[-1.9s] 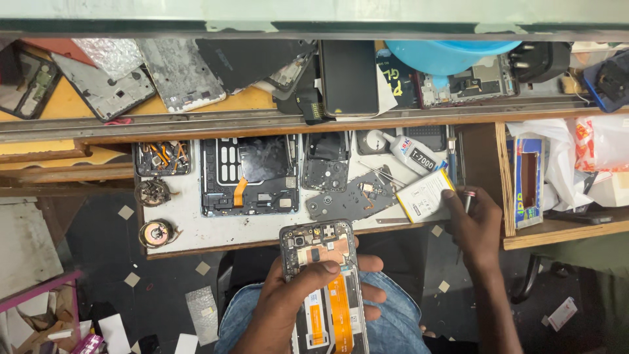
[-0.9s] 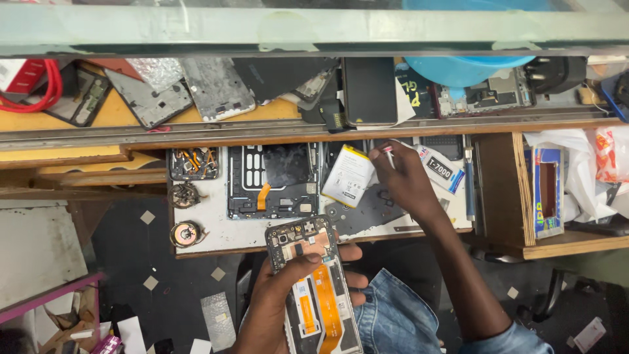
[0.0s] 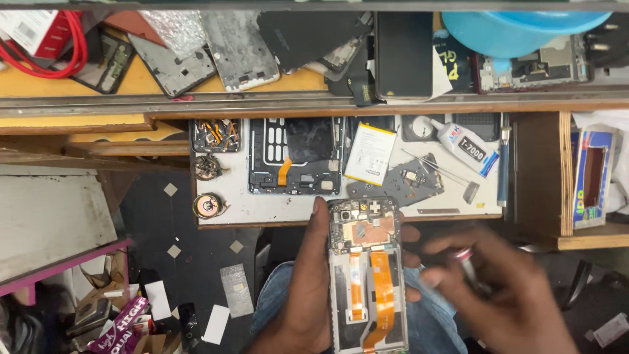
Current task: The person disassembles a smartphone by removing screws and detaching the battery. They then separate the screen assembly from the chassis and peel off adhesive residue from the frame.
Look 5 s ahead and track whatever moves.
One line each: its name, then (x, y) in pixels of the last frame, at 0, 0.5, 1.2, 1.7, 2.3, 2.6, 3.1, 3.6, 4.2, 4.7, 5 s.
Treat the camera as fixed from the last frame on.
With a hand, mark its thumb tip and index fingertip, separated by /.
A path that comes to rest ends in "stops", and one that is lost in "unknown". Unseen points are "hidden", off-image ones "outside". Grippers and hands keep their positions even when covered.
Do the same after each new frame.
smartphone chassis with orange flex cable: (368, 277) (377, 289) (385, 284) (400, 276) (400, 291) (414, 303) (415, 310) (420, 313) (407, 303) (404, 299) (383, 288)
silver screwdriver with red cap: (470, 270) (451, 273) (447, 249) (479, 258) (524, 272) (543, 261) (520, 252) (511, 258) (463, 316) (453, 315) (477, 307)
left hand: (311, 203)/(396, 213) (390, 260)/(408, 250) (388, 262)/(401, 244) (392, 269)/(364, 215) (392, 268)/(390, 245) (406, 293)/(408, 261) (409, 299)/(404, 268) (413, 304)/(411, 275) (377, 253)/(421, 244) (371, 255)/(422, 251) (344, 235)/(407, 247)
right hand: (427, 276)/(432, 252) (406, 269)/(428, 244) (416, 256)/(420, 221) (437, 250)/(418, 221) (545, 237)/(548, 201) (575, 257)/(529, 267) (530, 232)/(563, 191) (515, 214)/(514, 176) (418, 311)/(418, 289) (414, 312)/(418, 295) outside

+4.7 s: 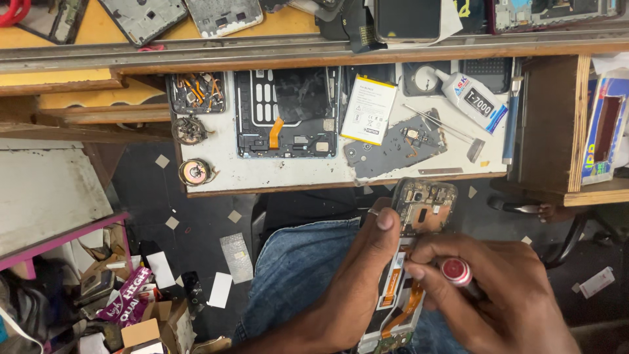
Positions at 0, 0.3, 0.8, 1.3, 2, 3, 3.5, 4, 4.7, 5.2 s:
smartphone chassis with orange flex cable: (408, 264) (385, 253) (380, 239) (379, 237) (360, 242) (389, 242) (388, 244) (394, 246) (414, 209) (425, 179)
cracked black phone screen: hidden hidden hidden hidden hidden (389, 240) (388, 242) (394, 245) (414, 209) (425, 179)
silver screwdriver with red cap: (460, 277) (480, 273) (521, 264) (529, 330) (526, 190) (535, 114) (549, 126) stops
small flat metal pry blade: (475, 149) (475, 149) (475, 149) (475, 149) (475, 149) (475, 149) (475, 149) (478, 156) (514, 183) (502, 221)
left hand: (373, 219)/(426, 213) (343, 200)/(410, 210) (343, 188)/(411, 188) (369, 199)/(414, 186) (322, 188)/(410, 197) (391, 200)/(392, 176) (397, 208)/(402, 187) (406, 209)/(402, 173) (392, 155)/(404, 150) (383, 134)/(402, 128)
right hand: (417, 276)/(421, 258) (409, 348)/(407, 336) (501, 250)/(519, 232) (548, 266)/(545, 235) (499, 181)/(493, 178) (491, 141)/(505, 136) (489, 159)/(496, 144) (466, 165)/(485, 152) (512, 189)/(493, 180) (510, 241)/(448, 235)

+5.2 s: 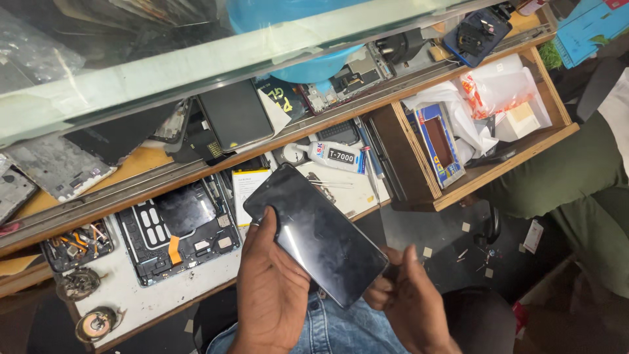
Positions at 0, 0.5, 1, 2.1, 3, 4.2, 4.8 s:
smartphone chassis with orange flex cable: (316, 236) (320, 237) (317, 252) (315, 257) (316, 252) (313, 276) (316, 278)
cracked black phone screen: (316, 236) (320, 237) (314, 254) (312, 259) (314, 253) (311, 277) (312, 283)
small flat metal pry blade: (384, 245) (395, 270) (413, 306) (410, 305) (417, 309) (401, 325) (400, 340)
left hand: (266, 215)/(283, 201) (275, 213)/(290, 193) (267, 217)/(289, 198) (273, 226)/(285, 200) (289, 227)/(309, 199) (232, 248)/(328, 219) (247, 254)/(328, 220)
right hand: (412, 250)/(369, 264) (414, 238)/(382, 249) (427, 306)/(434, 296) (421, 307)/(429, 302) (393, 302)/(406, 288) (386, 339)/(389, 327) (382, 351)/(383, 337)

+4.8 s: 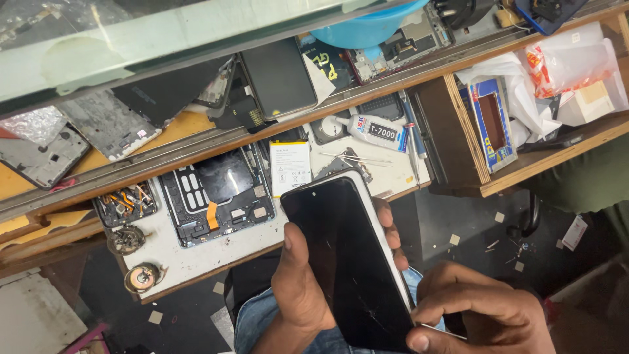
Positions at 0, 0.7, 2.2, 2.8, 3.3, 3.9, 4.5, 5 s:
smartphone chassis with orange flex cable: (354, 258) (311, 262) (307, 239) (314, 238) (315, 234) (289, 259) (290, 259) (309, 270)
cracked black phone screen: (349, 263) (309, 262) (312, 241) (363, 222) (394, 210) (452, 187) (539, 235) hidden
small flat metal pry blade: (442, 331) (429, 247) (408, 165) stops
wooden drawer with packaging inside: (545, 102) (545, 102) (545, 102) (545, 102) (545, 102) (545, 102) (545, 102) (560, 109)
left hand: (284, 227)/(369, 199) (210, 229)/(306, 205) (220, 207)/(310, 188) (232, 204)/(313, 180) (241, 191)/(312, 173) (223, 216)/(294, 200) (224, 214)/(295, 202) (248, 222)/(314, 212)
right hand: (415, 337)/(417, 323) (446, 226)/(439, 227) (373, 293)/(377, 260) (355, 333)/(360, 336) (463, 246)/(451, 217) (471, 192)/(476, 185) (577, 231)/(596, 234) (477, 163)/(467, 150)

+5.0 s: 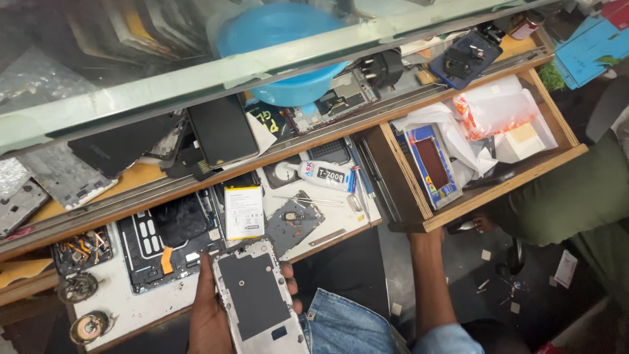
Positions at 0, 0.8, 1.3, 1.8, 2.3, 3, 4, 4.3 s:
smartphone chassis with orange flex cable: (259, 307) (279, 305) (258, 298) (269, 301) (296, 304) (283, 290) (272, 256) (273, 259)
wooden drawer with packaging inside: (482, 146) (448, 108) (434, 110) stops
left hand: (200, 261)/(266, 249) (229, 256)/(292, 244) (209, 255)/(275, 248) (211, 258)/(281, 244) (235, 247)/(311, 244) (221, 240)/(295, 232) (253, 237)/(246, 220) (255, 235)/(247, 220)
right hand: (434, 197)/(425, 185) (420, 127)/(416, 129) (414, 168)/(408, 173) (371, 128)/(364, 123) (381, 152)/(380, 148) (366, 235)/(371, 225) (298, 244)/(287, 229) (296, 247)/(287, 231)

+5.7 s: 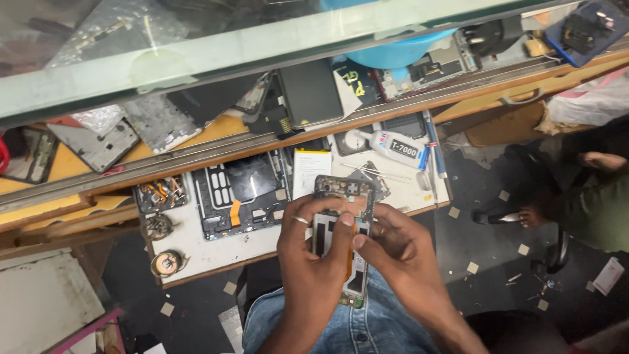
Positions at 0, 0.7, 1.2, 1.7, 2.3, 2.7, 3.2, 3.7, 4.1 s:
smartphone chassis with orange flex cable: (341, 241) (353, 231) (354, 231) (360, 236) (358, 237) (368, 250) (372, 233) (364, 233) (365, 234)
left hand: (348, 219)/(340, 204) (358, 232)/(345, 185) (342, 215)/(348, 185) (345, 220)/(353, 198) (342, 220)/(349, 196) (353, 233)/(360, 210) (369, 273)/(355, 228) (363, 263)/(357, 249) (365, 260)/(353, 267)
right hand: (356, 243)/(352, 210) (371, 241)/(368, 193) (361, 236)/(360, 194) (371, 222)/(353, 219) (360, 248)/(351, 229) (378, 235)/(366, 232) (380, 228)/(373, 216) (369, 253)/(388, 160) (375, 236)/(390, 172)

